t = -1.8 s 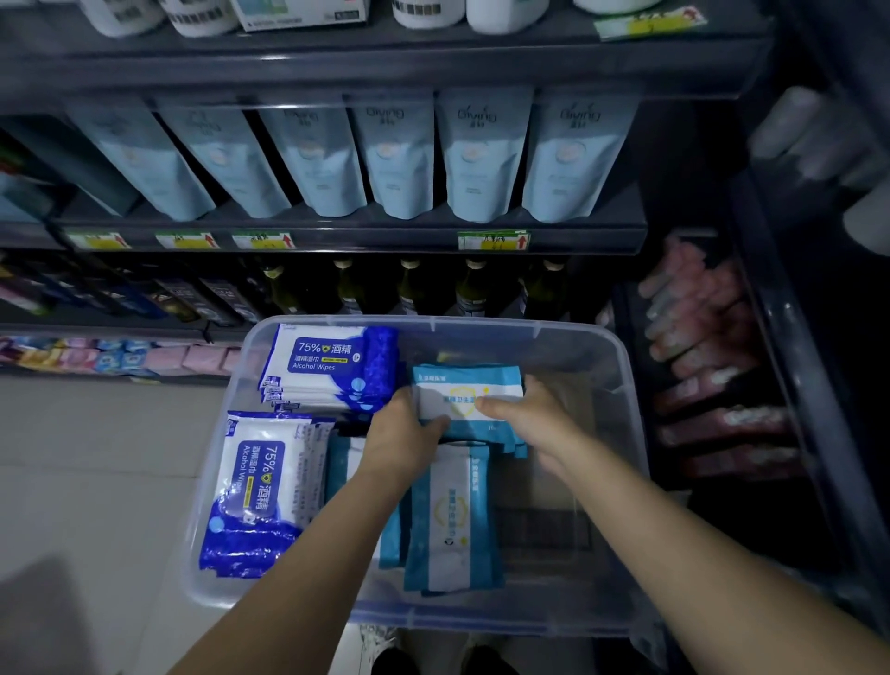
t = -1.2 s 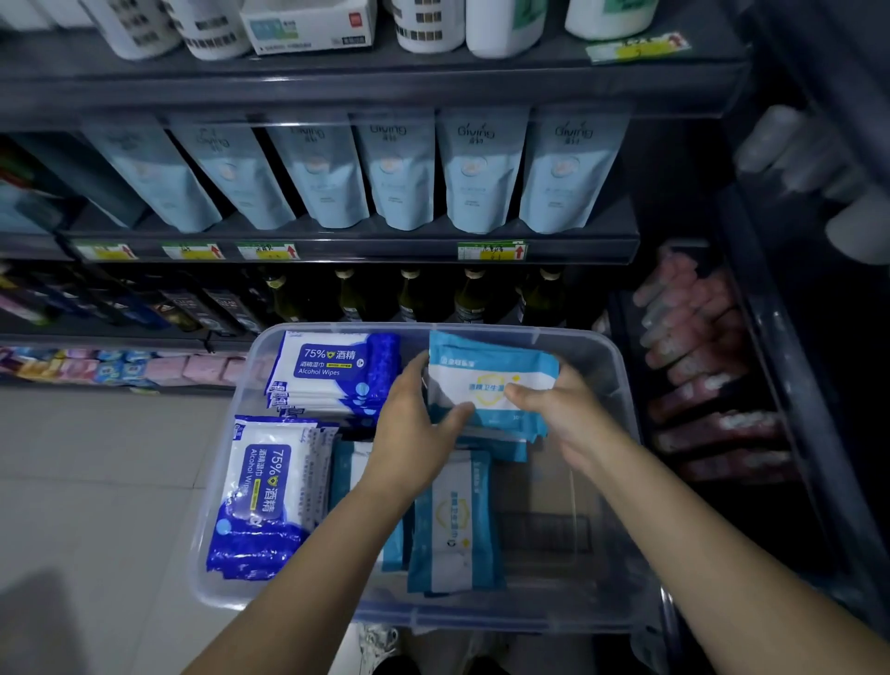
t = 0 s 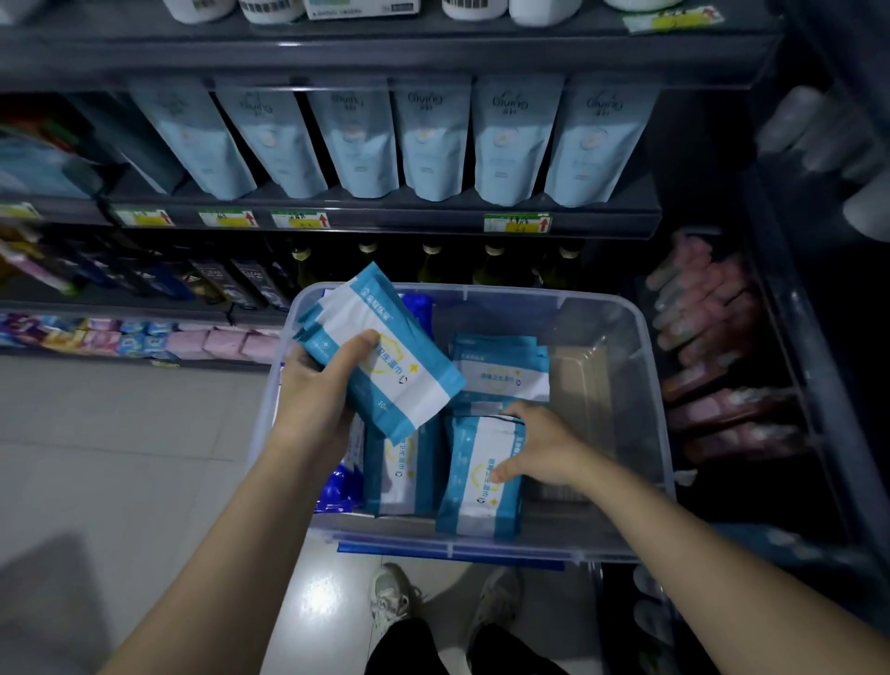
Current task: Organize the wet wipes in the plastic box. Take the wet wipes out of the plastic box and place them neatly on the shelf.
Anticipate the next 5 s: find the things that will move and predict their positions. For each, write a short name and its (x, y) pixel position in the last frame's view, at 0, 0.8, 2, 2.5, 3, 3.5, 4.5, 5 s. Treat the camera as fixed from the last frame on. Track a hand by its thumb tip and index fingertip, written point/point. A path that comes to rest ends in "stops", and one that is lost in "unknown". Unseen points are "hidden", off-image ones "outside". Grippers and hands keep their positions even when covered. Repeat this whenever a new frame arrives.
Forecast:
bunch of teal and white wet wipe packs: (382, 355) (447, 368) hidden hidden hidden hidden hidden hidden
bunch of teal and white wet wipe packs: (483, 473) (595, 477) hidden hidden hidden hidden hidden hidden
left hand: (372, 337)/(364, 325) (438, 324)/(468, 334) unknown
right hand: (487, 481)/(494, 416) (632, 461)/(602, 407) unknown

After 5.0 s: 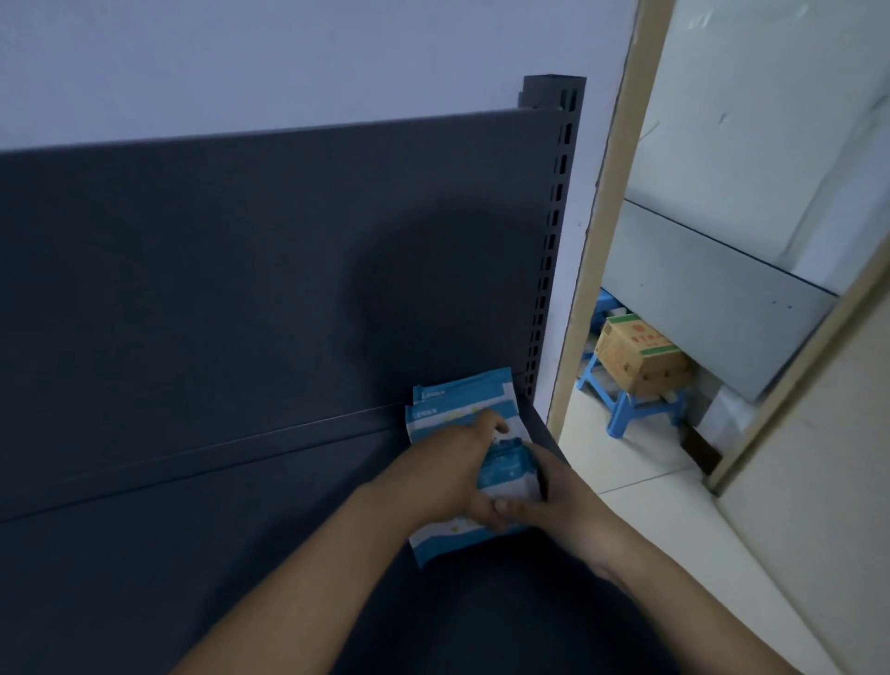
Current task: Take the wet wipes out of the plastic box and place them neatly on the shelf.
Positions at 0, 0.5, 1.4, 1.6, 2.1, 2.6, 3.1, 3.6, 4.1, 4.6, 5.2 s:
bunch of teal and white wet wipe packs: (489, 494) (485, 478) (495, 505) (502, 503) (480, 462) (474, 497) (488, 489) (488, 495) (490, 495) (476, 505) hidden
left hand: (511, 525)/(511, 421) (460, 492)/(425, 442) (480, 507)/(472, 403) (502, 524)/(487, 418) (488, 471)/(463, 433) (441, 482)/(391, 424) (471, 505)/(449, 443) (461, 504)/(438, 428) (470, 507)/(435, 426) (431, 527)/(415, 466) unknown
right hand: (485, 508)/(490, 456) (504, 471)/(505, 434) (501, 511)/(512, 449) (511, 512)/(512, 442) (482, 480)/(488, 428) (494, 482)/(447, 433) (496, 515)/(505, 418) (489, 474)/(505, 415) (486, 464)/(493, 416) (495, 497)/(471, 450) outside

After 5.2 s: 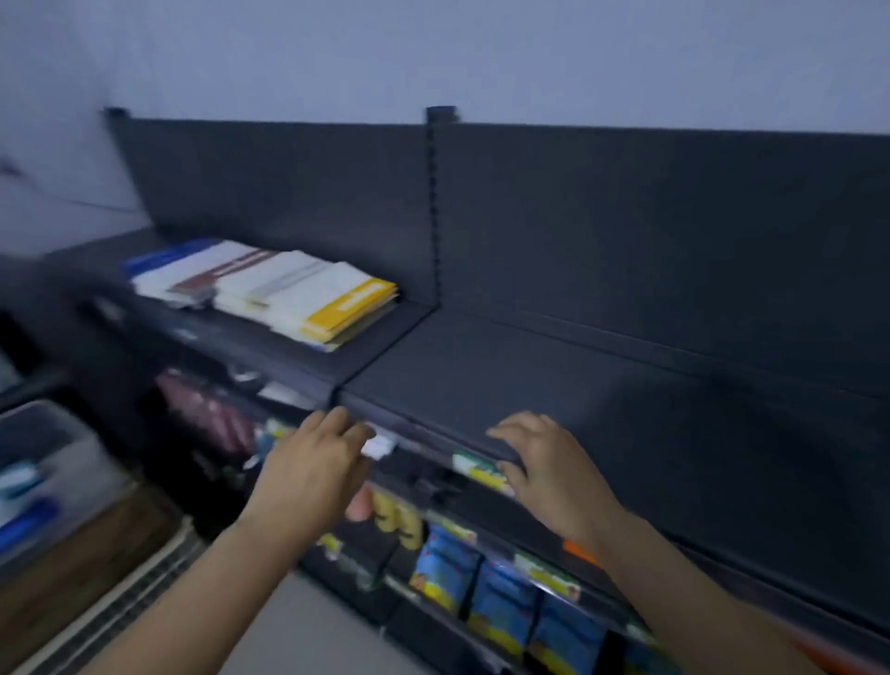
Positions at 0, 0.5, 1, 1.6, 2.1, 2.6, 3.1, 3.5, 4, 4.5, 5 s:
left hand: (360, 469)/(356, 452) outside outside outside outside outside outside outside outside outside outside
right hand: (499, 456)/(483, 422) (116, 512)/(96, 486) (10, 451)/outside outside outside outside outside outside outside outside/(19, 474) outside/(11, 487)

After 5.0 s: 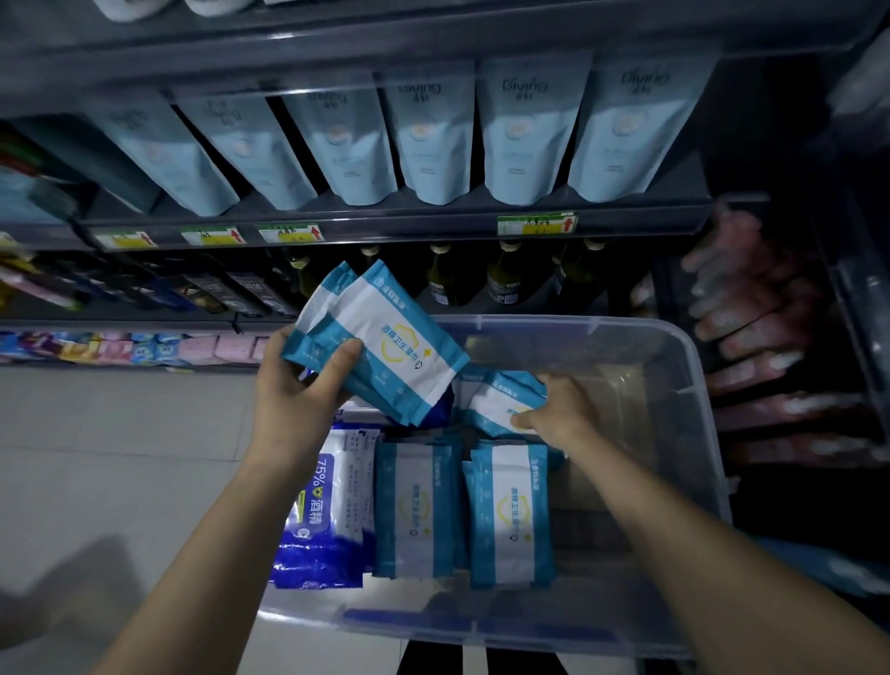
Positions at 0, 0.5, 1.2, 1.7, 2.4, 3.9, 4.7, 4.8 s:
bunch of teal and white wet wipe packs: (378, 344) (450, 328) hidden hidden hidden hidden hidden hidden
bunch of teal and white wet wipe packs: (503, 404) (626, 390) hidden hidden hidden hidden hidden hidden
left hand: (349, 337)/(328, 320) (412, 312)/(395, 285) unknown
right hand: (507, 418)/(529, 379) (619, 394)/(643, 368) unknown

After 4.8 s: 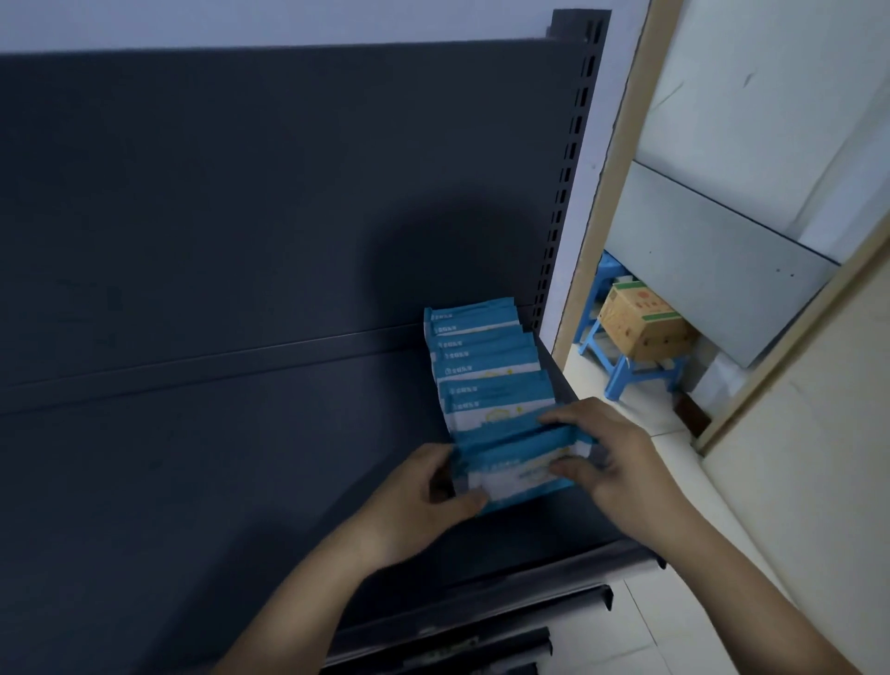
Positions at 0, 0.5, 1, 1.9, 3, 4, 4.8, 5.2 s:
bunch of teal and white wet wipe packs: (520, 465) (526, 498) (521, 492) (526, 491) (530, 501) (539, 505) hidden hidden
left hand: (490, 489)/(486, 446) (507, 514)/(492, 446) (506, 507)/(498, 452) (513, 501)/(485, 449) (474, 451)/(413, 399) (523, 506)/(499, 407) unknown
right hand: (549, 465)/(538, 415) (538, 508)/(560, 411) (519, 510)/(540, 432) (514, 504)/(543, 414) (537, 455)/(544, 404) (543, 491)/(538, 404) outside unknown

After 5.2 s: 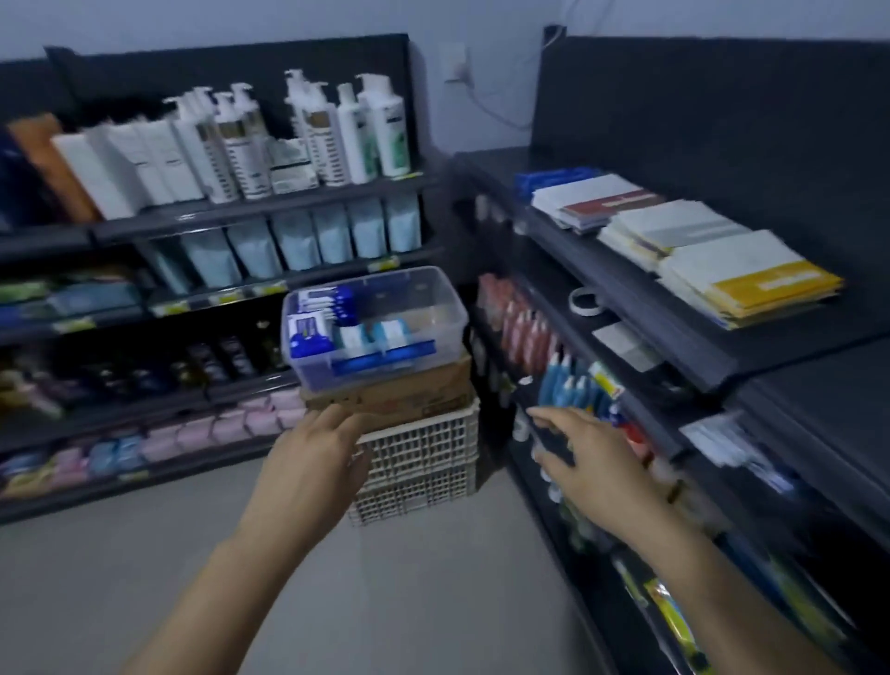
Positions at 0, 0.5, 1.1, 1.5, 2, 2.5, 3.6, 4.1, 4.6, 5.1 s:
bunch of teal and white wet wipe packs: (389, 334) (389, 334) (389, 334) (389, 334) (393, 332) (391, 292) (338, 278) (339, 258) (396, 234) (546, 291)
bunch of teal and white wet wipe packs: hidden hidden hidden hidden hidden (391, 321) (398, 360) (399, 306) (442, 276) (592, 407)
left hand: (358, 476)/(370, 435) (328, 349)/(321, 320) (329, 314)/(331, 296) (346, 322)/(351, 306) (364, 324)/(367, 311) (394, 297)/(388, 284) (339, 283)/(324, 271) (339, 262)/(323, 249) (401, 235)/(395, 223) (558, 292)/(560, 269)
right hand: (534, 448)/(523, 407) (418, 310)/(416, 289) (401, 305)/(405, 293) (392, 333)/(406, 315) (398, 339)/(398, 325) (393, 299)/(394, 285) (388, 355)/(399, 348) (397, 306)/(401, 294) (444, 271)/(452, 264) (590, 386)/(610, 381)

